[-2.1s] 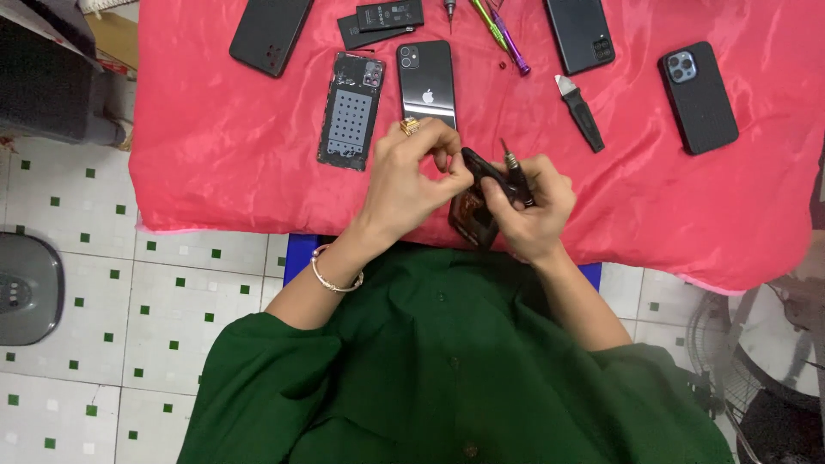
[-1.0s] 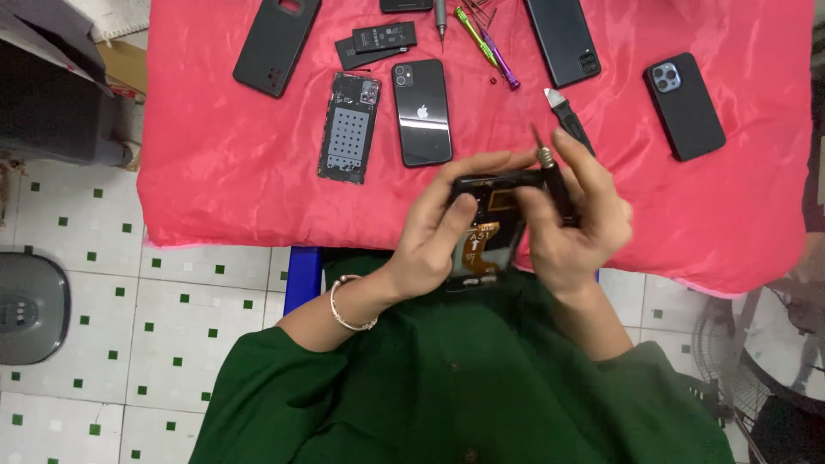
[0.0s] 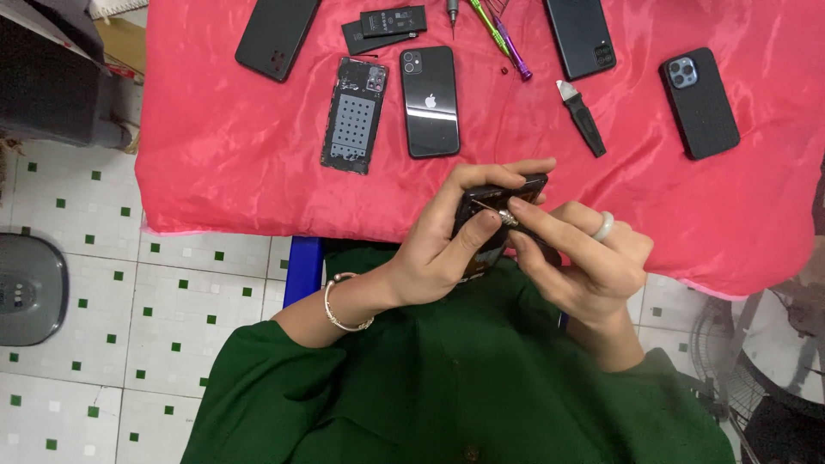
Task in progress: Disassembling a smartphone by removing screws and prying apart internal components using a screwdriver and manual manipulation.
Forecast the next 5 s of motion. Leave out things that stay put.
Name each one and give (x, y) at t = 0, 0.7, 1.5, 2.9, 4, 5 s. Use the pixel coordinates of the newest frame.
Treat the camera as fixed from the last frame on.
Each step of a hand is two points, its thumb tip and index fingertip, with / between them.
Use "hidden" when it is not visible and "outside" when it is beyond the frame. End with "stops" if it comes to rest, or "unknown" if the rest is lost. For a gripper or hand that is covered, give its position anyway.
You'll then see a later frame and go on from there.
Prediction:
opened black smartphone with orange A51 cable: (490, 232) (490, 228) (489, 220) (492, 224) (454, 223) (460, 234)
black precision screwdriver with silver collar: (528, 232) (522, 232) (523, 231) (526, 229) (552, 209) (542, 194)
left hand: (493, 214)/(519, 186) (492, 217)/(518, 193) (493, 213)/(514, 185) (497, 218)/(511, 187) (402, 148)/(478, 142) (408, 161)/(492, 151)
right hand: (514, 221)/(522, 204) (508, 228)/(513, 204) (507, 221)/(511, 203) (509, 227)/(512, 202) (532, 198)/(534, 177) (533, 185)/(544, 162)

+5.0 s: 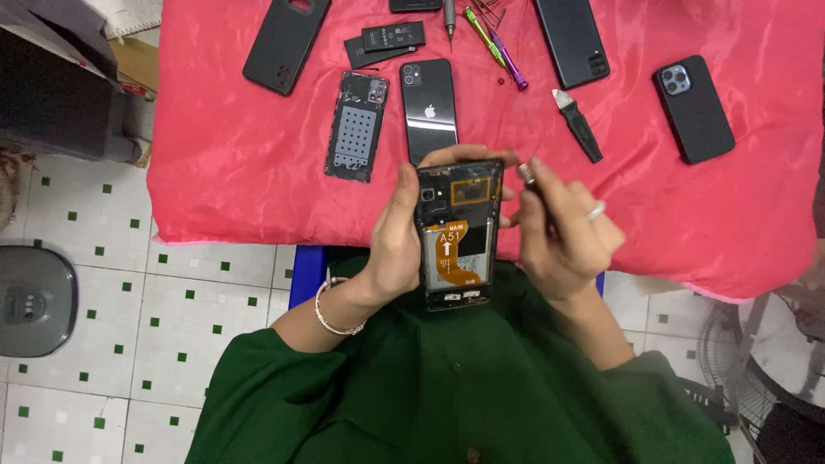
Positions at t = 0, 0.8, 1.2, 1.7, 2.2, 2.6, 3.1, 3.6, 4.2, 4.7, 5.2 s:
opened black smartphone with orange A51 cable: (459, 235) (483, 215) (467, 217) (438, 211) (425, 186) (475, 150) (472, 161) (484, 180) (491, 189) (496, 194) (497, 200)
black precision screwdriver with silver collar: (539, 196) (539, 207) (516, 197) (554, 171) (496, 198) (539, 181) (553, 202) (568, 229) (538, 224) (552, 211) (565, 179)
left hand: (409, 165)/(488, 155) (469, 195)/(517, 160) (464, 164)/(513, 146) (383, 123)/(468, 114) (335, 120)/(420, 84) (452, 173)/(472, 137) (460, 184)/(473, 167) (472, 192)/(476, 200) (481, 204)/(465, 230) (491, 204)/(472, 233) (502, 197)/(492, 225)
right hand: (529, 188)/(540, 165) (516, 181)/(517, 178) (500, 172)/(504, 169) (521, 170)/(516, 177) (478, 203)/(474, 199) (521, 189)/(510, 183) (517, 197)/(533, 165) (517, 216)/(536, 189) (512, 208)/(523, 173) (518, 193)/(532, 166) (538, 179)/(538, 177)

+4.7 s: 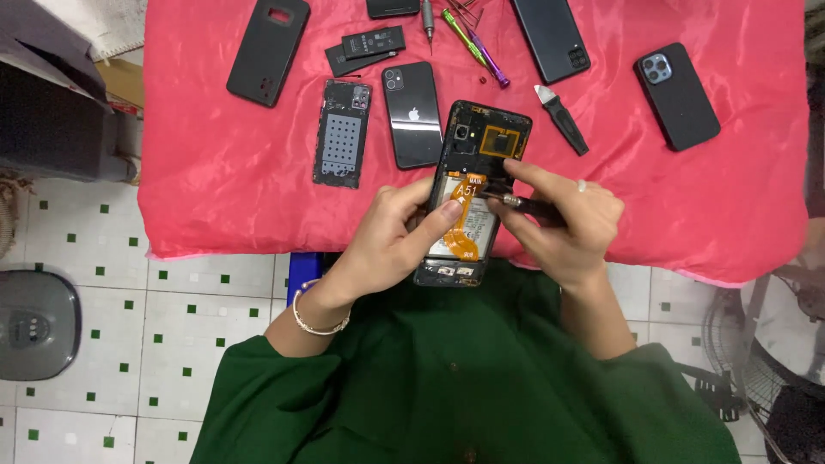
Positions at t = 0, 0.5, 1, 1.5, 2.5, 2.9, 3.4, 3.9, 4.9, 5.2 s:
opened black smartphone with orange A51 cable: (472, 193) (477, 199) (481, 204) (482, 205) (483, 212) (482, 205) (424, 153) (435, 144) (445, 165) (446, 165)
black precision screwdriver with silver collar: (531, 208) (544, 174) (552, 174) (556, 183) (551, 183) (553, 179) (578, 137) (534, 194) (515, 202) (515, 200)
left hand: (468, 204)/(452, 234) (476, 197)/(469, 224) (479, 203)/(482, 226) (464, 206)/(487, 222) (462, 221)/(454, 248) (444, 190)/(475, 205) (374, 141)/(421, 150) (434, 217)/(433, 145) (426, 198)/(444, 178) (424, 197)/(449, 171)
right hand: (498, 191)/(509, 164) (518, 176)/(518, 174) (528, 178)/(522, 177) (538, 183)/(518, 181) (535, 194)/(515, 185) (532, 185)/(517, 173) (558, 135)/(551, 120) (507, 197)/(504, 173) (484, 212)/(488, 206) (485, 211)/(489, 207)

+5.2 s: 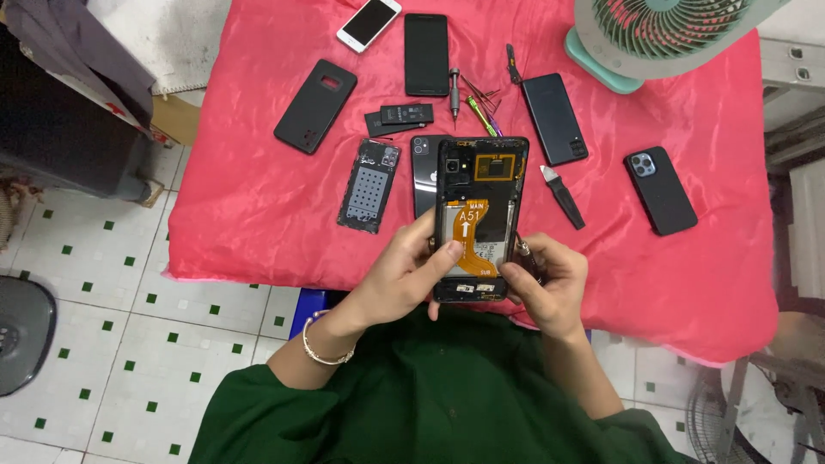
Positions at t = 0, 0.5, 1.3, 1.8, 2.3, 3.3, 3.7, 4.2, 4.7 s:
opened black smartphone with orange A51 cable: (477, 219) (478, 220) (507, 255) (505, 247) (501, 243) (500, 240) (505, 240) (507, 243) (479, 211)
black precision screwdriver with silver collar: (530, 256) (529, 259) (548, 282) (547, 277) (559, 274) (556, 267) (558, 267) (565, 261) (559, 257)
left hand: (463, 242)/(484, 223) (471, 248)/(481, 228) (490, 290)/(500, 268) (492, 278)/(507, 255) (489, 265)/(507, 236) (477, 260)/(496, 209) (488, 266)/(504, 206) (489, 262)/(509, 208) (447, 213)/(492, 196)
right hand: (503, 263)/(506, 260) (503, 267)/(506, 258) (531, 276)/(539, 269) (530, 272)/(537, 258) (545, 272)/(550, 254) (535, 263)/(543, 249) (537, 264)/(545, 251) (543, 256)/(548, 241) (546, 249)/(552, 234)

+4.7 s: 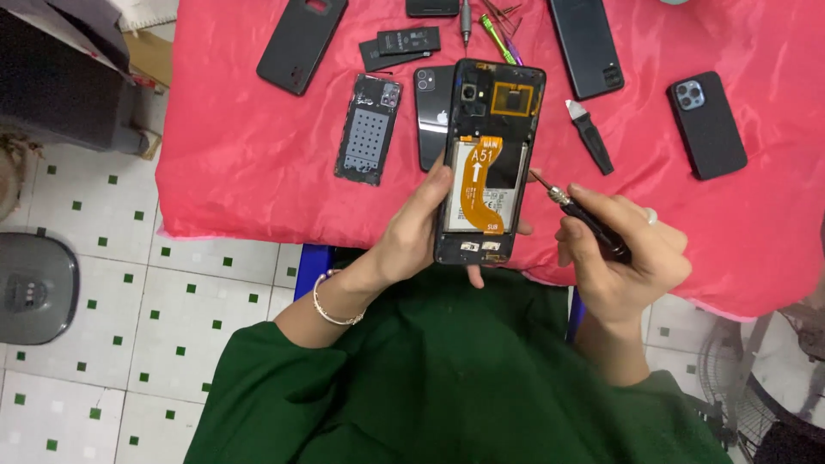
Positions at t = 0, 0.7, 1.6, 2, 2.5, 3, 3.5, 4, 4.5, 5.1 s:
opened black smartphone with orange A51 cable: (489, 164) (481, 157) (477, 155) (473, 151) (473, 150) (474, 148) (474, 148) (476, 149) (464, 150) (450, 153)
black precision screwdriver with silver collar: (584, 219) (578, 217) (581, 223) (577, 225) (576, 225) (570, 227) (564, 227) (566, 223) (575, 187) (538, 141)
left hand: (450, 168)/(505, 145) (421, 152)/(519, 152) (416, 150)/(512, 145) (412, 148)/(508, 142) (413, 149)/(507, 142) (413, 149)/(506, 142) (413, 146)/(507, 144) (415, 146)/(509, 143) (403, 140)/(503, 140) (390, 143)/(484, 163)
right hand: (569, 209)/(577, 190) (568, 213)/(576, 189) (564, 214)/(578, 194) (559, 216)/(574, 198) (557, 215)/(574, 197) (551, 219)/(567, 199) (544, 220)/(559, 200) (544, 217)/(559, 199) (560, 175)/(567, 162) (517, 135)/(522, 123)

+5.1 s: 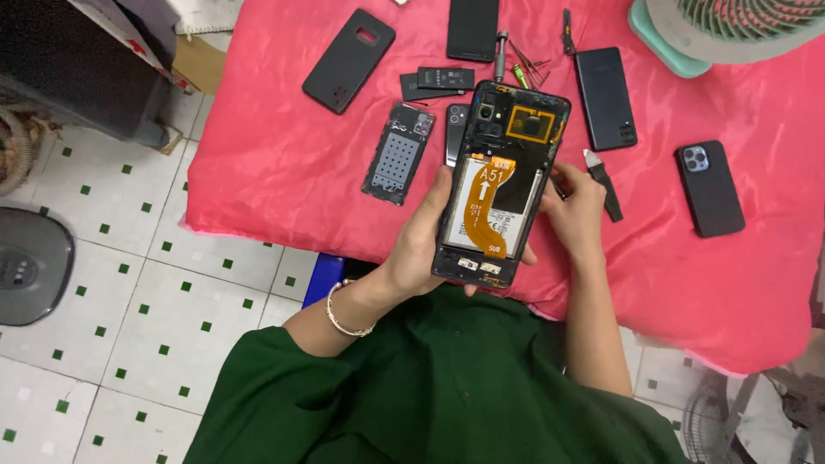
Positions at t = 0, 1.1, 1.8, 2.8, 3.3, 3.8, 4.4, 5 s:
opened black smartphone with orange A51 cable: (500, 184) (519, 215) (524, 239) (499, 260) (499, 253) (515, 255) (519, 250) (537, 171)
black precision screwdriver with silver collar: (559, 184) hidden hidden (602, 202) (603, 214) (591, 251) (583, 244) (599, 203)
left hand: (449, 169)/(529, 197) (464, 184)/(540, 229) (465, 207)/(556, 250) (467, 219)/(525, 164) (466, 207)/(528, 166) (498, 216)/(556, 186) (510, 220)/(553, 183) (531, 183)/(553, 144)
right hand: (541, 176)/(546, 166) (546, 186)/(550, 189) (547, 181)/(554, 182) (596, 201)/(592, 185) (593, 208)/(590, 193) (570, 245)/(584, 222) (567, 235)/(578, 218) (587, 192)/(576, 182)

